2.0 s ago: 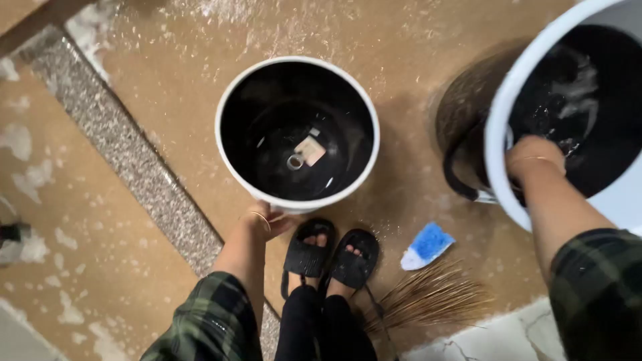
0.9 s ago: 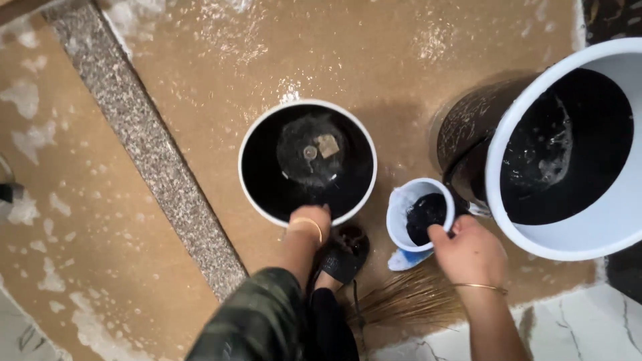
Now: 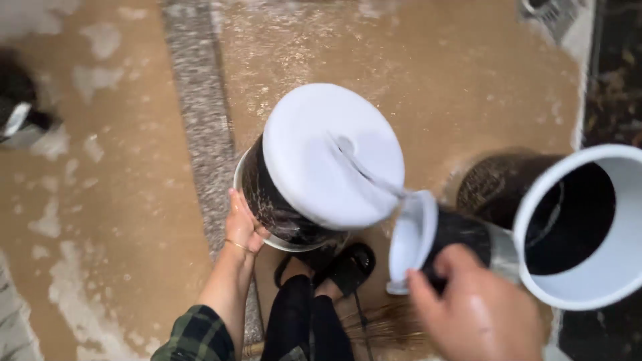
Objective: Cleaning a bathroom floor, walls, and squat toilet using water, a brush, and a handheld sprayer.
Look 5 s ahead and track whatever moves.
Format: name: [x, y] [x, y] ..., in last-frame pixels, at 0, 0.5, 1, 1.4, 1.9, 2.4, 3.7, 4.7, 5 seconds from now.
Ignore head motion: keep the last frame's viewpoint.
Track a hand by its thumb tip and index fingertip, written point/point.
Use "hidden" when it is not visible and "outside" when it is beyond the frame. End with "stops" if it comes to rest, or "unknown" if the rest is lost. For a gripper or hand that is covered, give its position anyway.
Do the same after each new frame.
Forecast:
black and white round plastic stool: [316, 170] [299, 169] [229, 144] [127, 141] [106, 163] [106, 163] [106, 163] hidden hidden
black mug with white rim: [446, 246] [367, 165] [296, 154] [307, 165] [478, 265] [522, 316] hidden hidden hidden
left hand: [229, 189]/[258, 179] [175, 188]/[215, 187] [222, 187]/[229, 158] [174, 161]/[105, 154] [455, 273]/[452, 287] [507, 331]/[504, 329] unknown
right hand: [414, 275]/[446, 275] [343, 179]/[348, 165] [282, 159]/[291, 166] [311, 184]/[313, 186] [464, 290]/[454, 295] [410, 321]/[410, 322] unknown

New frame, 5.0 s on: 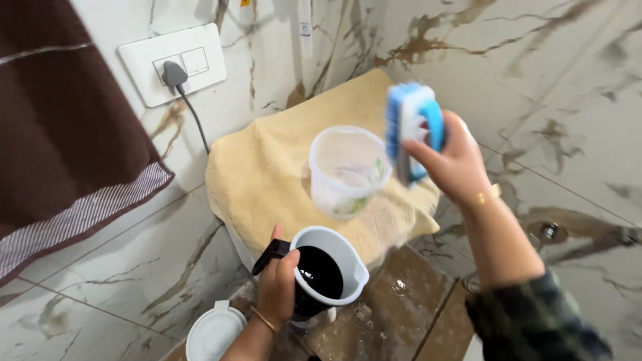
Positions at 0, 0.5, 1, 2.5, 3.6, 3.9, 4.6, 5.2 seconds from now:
black mug with white rim: [323, 271] [330, 238] [337, 253] outside outside outside outside outside
blue and white scrub brush: [411, 132] [354, 193] [446, 191] hidden hidden outside outside outside
left hand: [291, 254]/[277, 225] [301, 226]/[286, 204] [307, 232]/[303, 208] outside outside outside outside outside
right hand: [405, 149]/[419, 127] [349, 198]/[360, 194] [440, 177]/[436, 177] outside outside outside outside outside

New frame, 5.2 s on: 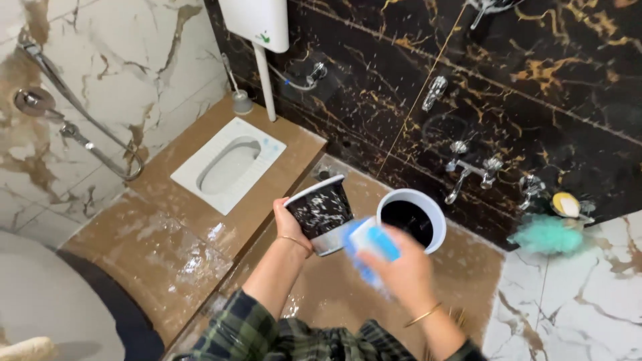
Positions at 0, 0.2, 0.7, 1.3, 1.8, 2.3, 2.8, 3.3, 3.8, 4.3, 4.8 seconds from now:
black mug with white rim: [322, 215] [340, 231] [364, 231] [350, 212] [349, 210] [342, 213] [328, 211] [285, 193] [255, 202] [235, 208] [233, 212]
blue and white scrub brush: [369, 251] [386, 193] [367, 174] [387, 194] [387, 193] [370, 180] [346, 180] [295, 169] [252, 178] [226, 186] [221, 190]
left hand: [286, 195]/[313, 197] [311, 197]/[341, 203] [345, 194]/[348, 199] [315, 167]/[318, 192] [301, 161]/[313, 190] [297, 155]/[308, 183] [282, 158]/[293, 189] [237, 139]/[250, 167] [196, 154]/[215, 179] [170, 162]/[191, 190] [169, 165]/[190, 194]
right hand: [361, 255]/[380, 227] [374, 223]/[380, 186] [376, 206]/[381, 203] [389, 174]/[393, 175] [387, 175]/[391, 174] [364, 160]/[373, 154] [339, 180]/[352, 160] [296, 153]/[311, 140] [245, 168]/[263, 149] [217, 176]/[236, 153] [213, 180]/[231, 158]

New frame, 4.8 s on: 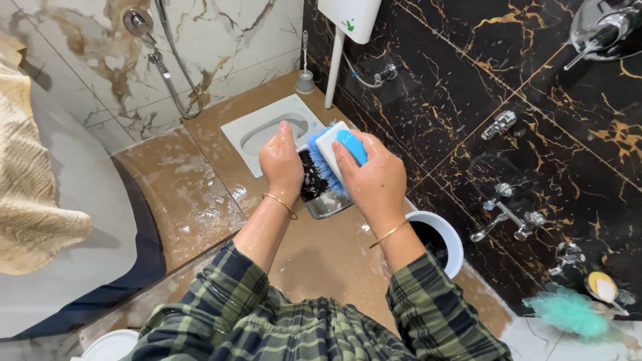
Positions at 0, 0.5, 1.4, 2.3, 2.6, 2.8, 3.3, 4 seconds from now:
black mug with white rim: [318, 182] [321, 183] [319, 184] [347, 199] [347, 195] [333, 175] [352, 207] [350, 210]
blue and white scrub brush: [335, 156] [337, 158] [336, 162] [367, 179] [371, 183] [362, 202] [386, 187] [389, 230]
left hand: [284, 123]/[288, 154] [286, 125]/[291, 155] [287, 129]/[290, 160] [326, 144]/[324, 171] [326, 139]/[325, 169] [308, 129]/[313, 152] [324, 156]/[323, 173] [319, 170]/[328, 172]
right hand: [335, 145]/[351, 132] [335, 146]/[350, 134] [334, 150]/[349, 139] [369, 167]/[382, 162] [373, 172]/[386, 164] [364, 190]/[377, 181] [388, 175]/[395, 171] [388, 204]/[381, 212]

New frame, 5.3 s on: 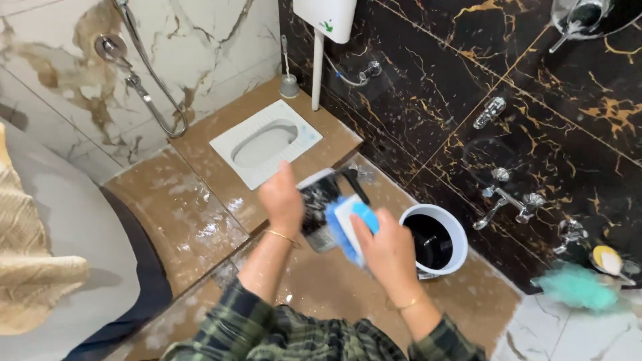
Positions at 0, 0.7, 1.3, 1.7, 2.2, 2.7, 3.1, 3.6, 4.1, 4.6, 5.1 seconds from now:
black mug with white rim: [323, 209] [331, 215] [349, 234] [332, 223] [336, 233] [328, 240] [308, 205] [322, 205] [321, 202] [327, 206] [360, 205]
blue and white scrub brush: [351, 228] [377, 205] [363, 190] [358, 207] [370, 213] [370, 219] [359, 229] [376, 224] [370, 224] [384, 213] [396, 222]
left hand: [291, 165]/[298, 188] [300, 165]/[303, 188] [340, 190]/[336, 206] [314, 170]/[313, 193] [306, 179]/[307, 204] [293, 179]/[293, 206] [273, 176]/[300, 182] [270, 184]/[308, 184] [300, 184]/[306, 183] [306, 188]/[313, 192] [340, 221]/[351, 213]
right hand: [351, 208]/[372, 218] [365, 201]/[375, 202] [368, 189]/[384, 200] [357, 203]/[374, 218] [373, 201]/[381, 215] [374, 199]/[377, 217] [368, 212]/[371, 222] [377, 210]/[387, 224] [379, 204]/[385, 213] [390, 191]/[393, 202] [383, 212]/[383, 211]

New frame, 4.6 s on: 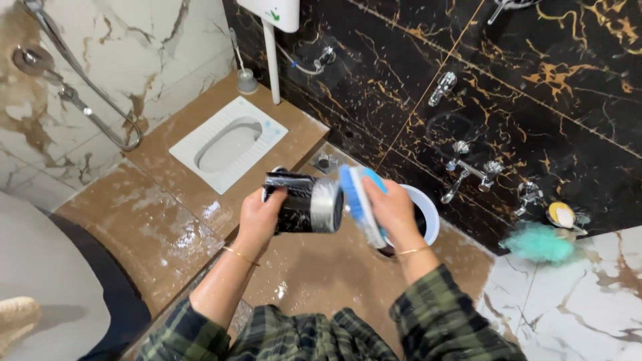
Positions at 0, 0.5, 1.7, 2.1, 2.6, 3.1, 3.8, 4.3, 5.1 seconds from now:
black mug with white rim: [304, 204] [336, 199] [376, 232] [355, 190] [306, 176] [317, 188] [359, 187] [363, 204] [356, 213]
blue and white scrub brush: [362, 204] [376, 211] [419, 204] [408, 176] [353, 154] [366, 190] [382, 235] [386, 246] hidden
left hand: [281, 188]/[289, 190] [314, 219]/[323, 210] [411, 195]/[410, 202] [385, 153]/[383, 152] [310, 133]/[313, 115] [357, 224]/[363, 179] [386, 206]/[399, 163] [397, 220]/[402, 175] [391, 232]/[398, 197]
right hand: [365, 181]/[370, 191] [362, 203]/[363, 201] [386, 232]/[391, 229] [364, 191]/[360, 184] [306, 169]/[302, 164] [334, 176]/[314, 178] [366, 171]/[353, 168] [367, 185]/[355, 189] [350, 230]/[357, 220]

